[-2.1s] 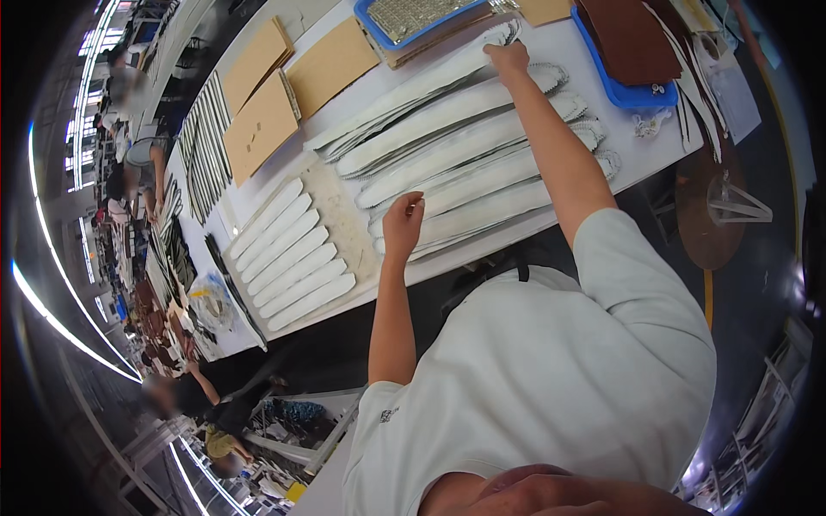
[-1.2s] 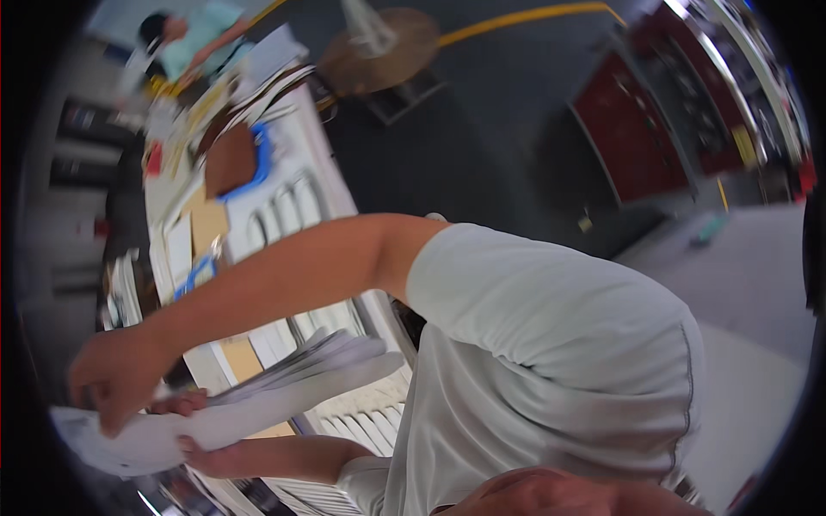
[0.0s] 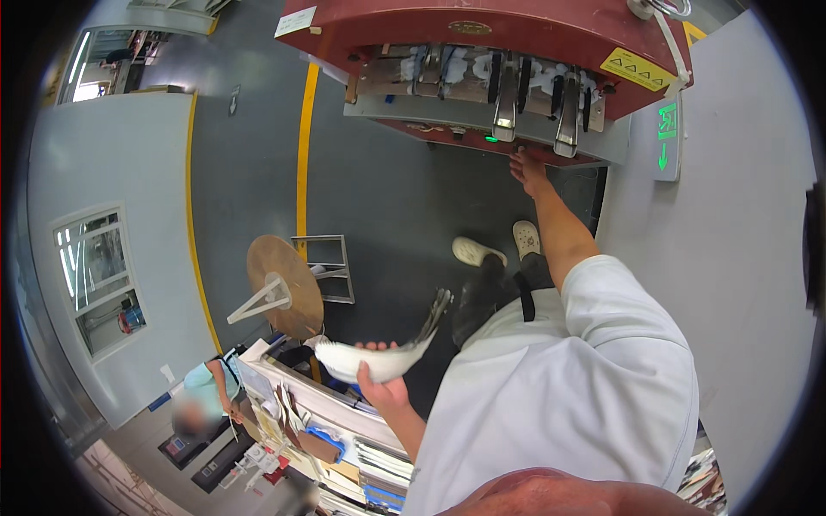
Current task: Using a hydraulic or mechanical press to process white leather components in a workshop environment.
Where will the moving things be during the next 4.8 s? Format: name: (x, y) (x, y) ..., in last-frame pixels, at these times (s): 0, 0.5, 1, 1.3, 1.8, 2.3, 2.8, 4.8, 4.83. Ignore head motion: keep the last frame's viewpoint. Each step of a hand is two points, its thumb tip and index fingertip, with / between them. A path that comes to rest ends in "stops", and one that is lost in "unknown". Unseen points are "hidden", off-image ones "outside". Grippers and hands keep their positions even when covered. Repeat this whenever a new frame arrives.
thick stack of white leather strips: (385, 362) (276, 178) (254, 123) (299, 98) (480, 20) (572, 57) (587, 65) hidden hidden
small black-handled brush: hidden hidden (417, 123) (394, 132) (680, 292) (599, 229) (539, 192) (442, 79) (443, 75)
white serrated leather strip: hidden hidden hidden (320, 94) (534, 237) (576, 411) (480, 167) (411, 112) (413, 109)
left hand: (361, 365)/(359, 345) (307, 197)/(318, 173) (290, 139)/(292, 117) (331, 127)/(343, 106) (503, 31)/(547, 39) outside outside (423, 74)/(416, 83) (424, 73)/(417, 81)
right hand: (518, 147)/(515, 151) (419, 116)/(430, 101) (422, 139)/(425, 144) (371, 155)/(384, 142) (629, 300)/(636, 281) (606, 438)/(614, 424) (501, 215)/(512, 224) (430, 86)/(437, 94) (430, 84)/(437, 93)

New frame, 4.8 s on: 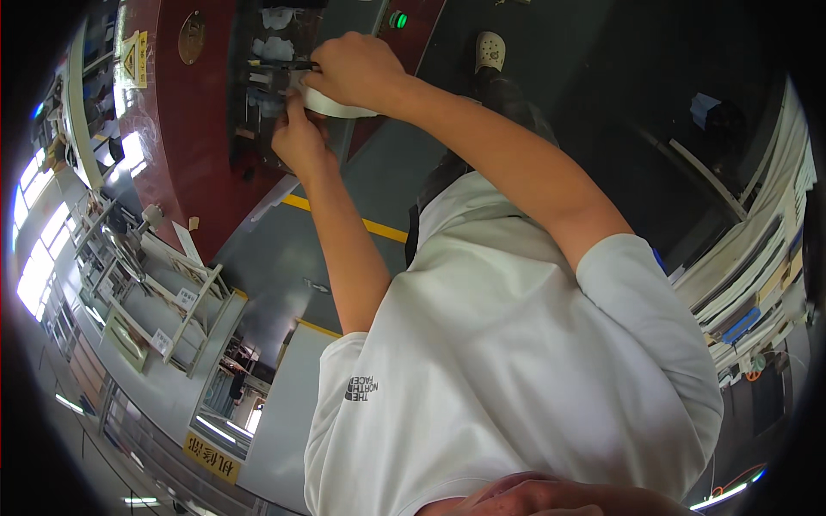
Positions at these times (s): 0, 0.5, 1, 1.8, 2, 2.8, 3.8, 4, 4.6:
small black-handled brush: (302, 66) (304, 61) (324, 44) hidden hidden hidden hidden hidden outside
white serrated leather strip: (333, 104) (333, 98) (332, 94) (307, 100) (307, 100) hidden hidden hidden hidden
left hand: (295, 89)/(308, 97) (309, 85)/(329, 100) (315, 72)/(335, 87) (448, 99)/(443, 99) (414, 67)/(406, 63) outside unknown
right hand: (309, 82)/(327, 75) (321, 75)/(335, 66) (333, 64)/(351, 51) unknown

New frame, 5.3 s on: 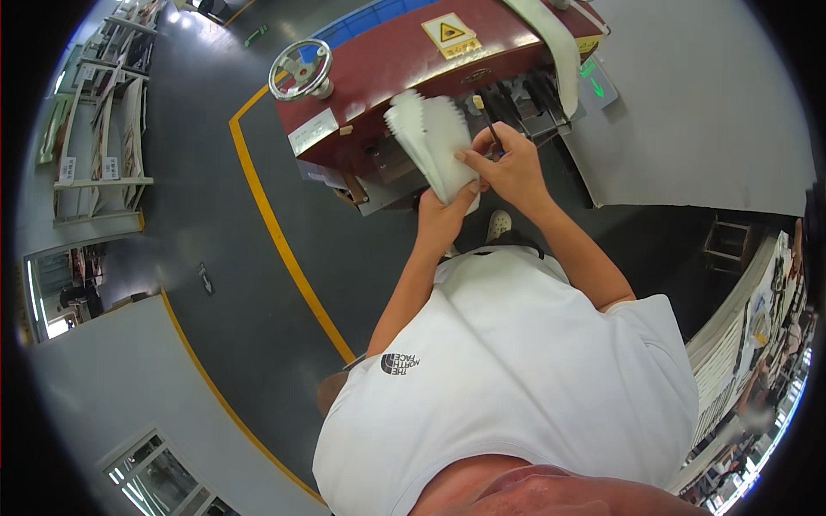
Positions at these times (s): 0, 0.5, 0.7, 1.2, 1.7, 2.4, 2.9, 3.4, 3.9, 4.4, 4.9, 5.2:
thin bunch of white leather strips: (436, 144) (355, 233) (371, 204) (421, 171) (420, 157) (429, 156) (424, 150) (426, 161) (432, 161) (430, 161) (422, 185) (419, 196)
small black-handled brush: (489, 125) (616, 146) (570, 141) (474, 139) (464, 140) (466, 135) (465, 132) (455, 130) (453, 133) (450, 129) (450, 140) (442, 162)
white serrated leather strip: hidden (573, 218) (504, 184) (463, 175) (461, 175) (467, 174) (462, 169) (453, 160) stops
left hand: (475, 186)/(475, 178) (362, 226)/(358, 206) (414, 230)/(423, 212) (440, 165)/(443, 165) (443, 155)/(435, 161) (452, 161)/(444, 168) (450, 159)/(447, 168) (450, 169)/(455, 168) (452, 172)/(463, 171) (452, 169)/(461, 169) (428, 185)/(440, 175) (435, 214)/(431, 197)
right hand: (464, 157)/(473, 148) (590, 175)/(577, 168) (518, 186)/(516, 188) (463, 156)/(467, 162) (452, 157)/(468, 168) (456, 151)/(472, 161) (455, 145)/(473, 154) (466, 138)/(459, 124) (467, 145)/(460, 139) (464, 141)/(460, 136) (463, 156)/(464, 150) (427, 195)/(439, 186)

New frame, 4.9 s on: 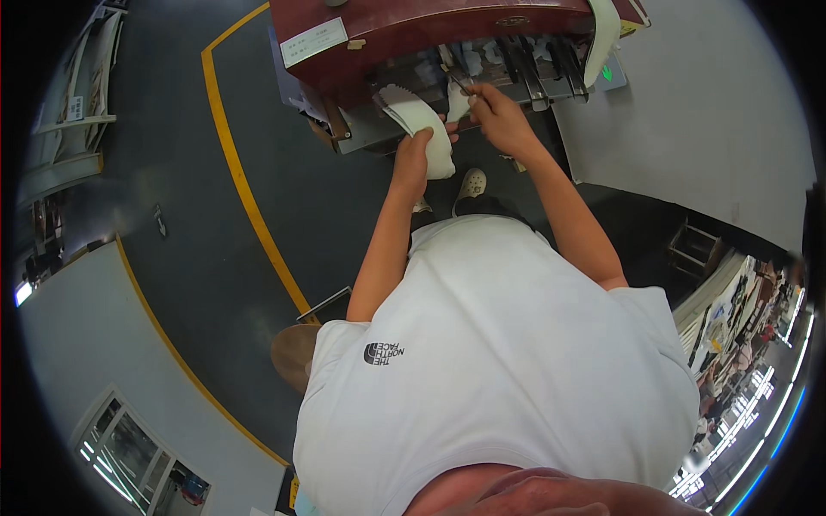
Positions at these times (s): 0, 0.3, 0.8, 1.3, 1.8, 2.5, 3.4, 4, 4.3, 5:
thin bunch of white leather strips: (421, 124) (420, 133) (411, 153) (394, 120) (360, 169) (426, 112) (426, 98) (434, 94) (433, 85) (432, 87)
small black-handled brush: (461, 81) (455, 101) (455, 161) (507, 124) (677, 185) hidden (478, 80) (469, 86) (469, 80) (495, 69)
white serrated leather strip: hidden hidden hidden (477, 128) (642, 197) (491, 133) (475, 109) (467, 117) (464, 111) (464, 101)
left hand: (429, 125)/(441, 116) (436, 156)/(431, 138) (398, 135)/(433, 123) (422, 115)/(434, 113) (268, 159)/(272, 145) (450, 113)/(453, 116) (449, 103)/(444, 111) (450, 104)/(436, 115) (450, 92)/(435, 105) (450, 100)/(443, 106)
right hand: (473, 101)/(473, 95) (431, 133)/(445, 127) (437, 143)/(452, 141) (483, 138)/(481, 143) (721, 186)/(716, 192) (486, 108)/(480, 117) (465, 90)/(474, 103) (460, 95)/(471, 108) (460, 88)/(470, 100) (493, 82)/(495, 75)

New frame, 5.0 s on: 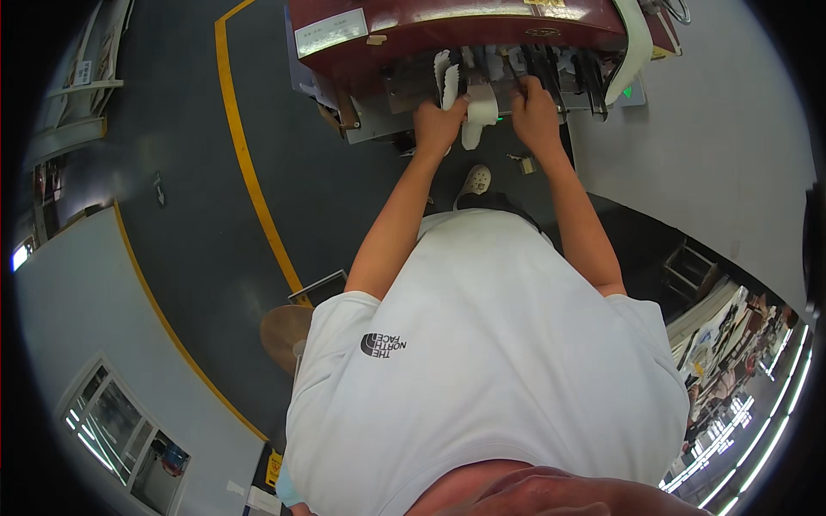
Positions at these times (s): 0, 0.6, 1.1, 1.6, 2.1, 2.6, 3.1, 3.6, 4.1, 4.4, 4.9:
thin bunch of white leather strips: (448, 85) (457, 106) (461, 109) (458, 110) (458, 113) (444, 114) (434, 160) (337, 156) (436, 115) (444, 109) (439, 87)
small black-handled brush: (515, 75) (487, 70) (488, 74) (485, 74) (484, 78) (491, 70) (456, 129) (647, 189) (504, 123) (521, 119) (490, 106)
white serrated leather strip: hidden hidden hidden hidden hidden hidden hidden (550, 200) (478, 131) (491, 142) (474, 132)
left hand: (464, 101)/(457, 106) (475, 118)/(475, 116) (479, 123)/(479, 122) (478, 126)/(476, 123) (477, 125)/(476, 121) (462, 120)/(464, 118) (423, 146)/(457, 158) (297, 147)/(304, 133) (464, 125)/(461, 129) (471, 118)/(467, 125) (462, 98)/(458, 107)
right hand: (511, 88)/(514, 81) (493, 88)/(489, 83) (499, 80)/(489, 76) (500, 74)/(493, 71) (501, 84)/(493, 79) (499, 85)/(501, 80) (445, 152)/(445, 139) (606, 201)/(602, 200) (484, 133)/(493, 150) (494, 131)/(492, 143) (481, 114)/(482, 127)

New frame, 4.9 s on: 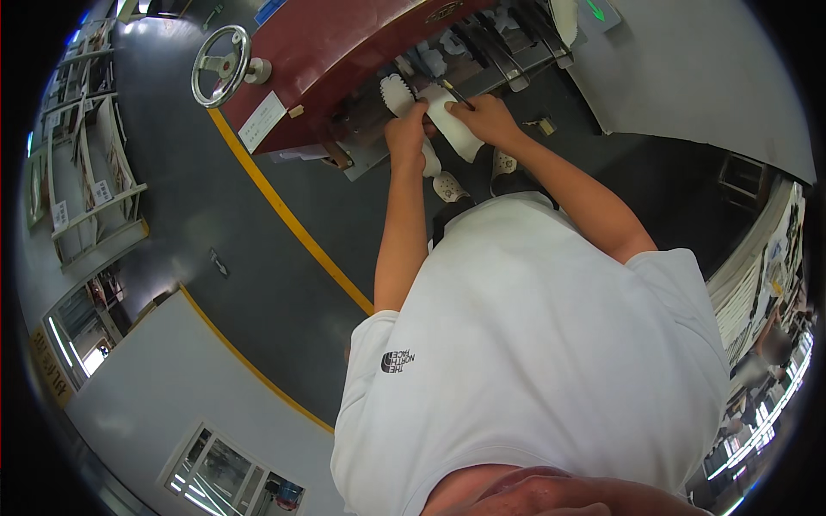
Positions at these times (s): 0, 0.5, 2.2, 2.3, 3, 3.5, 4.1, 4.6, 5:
thin bunch of white leather strips: (400, 101) (410, 101) (413, 99) (413, 98) (417, 94) (431, 98) (424, 99) (404, 153) (422, 174)
small black-handled brush: (457, 95) (447, 92) (466, 79) (463, 74) (459, 73) (439, 69) (431, 69) (421, 95) (417, 110)
white serrated leather strip: (453, 126) (448, 127) (419, 136) (416, 136) (412, 140) (377, 139) stops
left hand: (426, 101)/(428, 110) (427, 108)/(418, 119) (433, 101)/(434, 109) (432, 100)/(433, 108) (432, 99)/(429, 106) (447, 108)/(443, 109) (441, 104)/(442, 106) (411, 150)/(419, 131) (431, 172)/(444, 155)
right hand: (450, 108)/(460, 117) (438, 103)/(455, 111) (444, 93)/(464, 107) (442, 90)/(463, 103) (452, 88)/(468, 90) (445, 69)/(437, 61) (447, 75)/(446, 72) (434, 118)/(427, 99) (419, 145)/(415, 129)

